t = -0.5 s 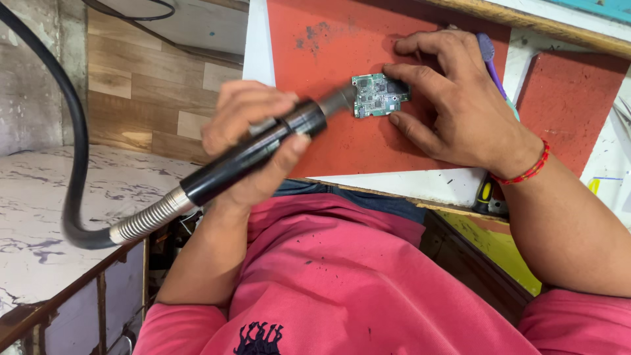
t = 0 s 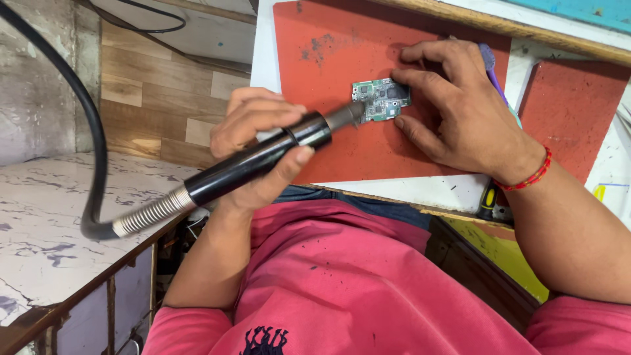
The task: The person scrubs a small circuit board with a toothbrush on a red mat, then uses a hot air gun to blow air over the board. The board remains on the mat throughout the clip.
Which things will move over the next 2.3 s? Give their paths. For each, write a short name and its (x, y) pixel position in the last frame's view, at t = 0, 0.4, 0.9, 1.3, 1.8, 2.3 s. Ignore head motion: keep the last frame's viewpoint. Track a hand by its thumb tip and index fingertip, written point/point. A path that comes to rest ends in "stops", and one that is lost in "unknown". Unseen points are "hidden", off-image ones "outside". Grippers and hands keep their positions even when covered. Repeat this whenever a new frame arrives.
black hot air gun with metal nozzle and hose: (258, 160) (255, 153) (255, 153) (265, 152) (253, 168) (261, 173)
left hand: (315, 155)/(298, 119) (310, 144)/(292, 112) (314, 145)/(293, 111) (320, 138)/(297, 106) (300, 150)/(286, 123) (306, 153)/(291, 121)
right hand: (404, 122)/(397, 76) (410, 118)/(401, 75) (406, 111)/(399, 76) (408, 112)/(400, 77) (408, 112)/(401, 77) (409, 107)/(406, 74)

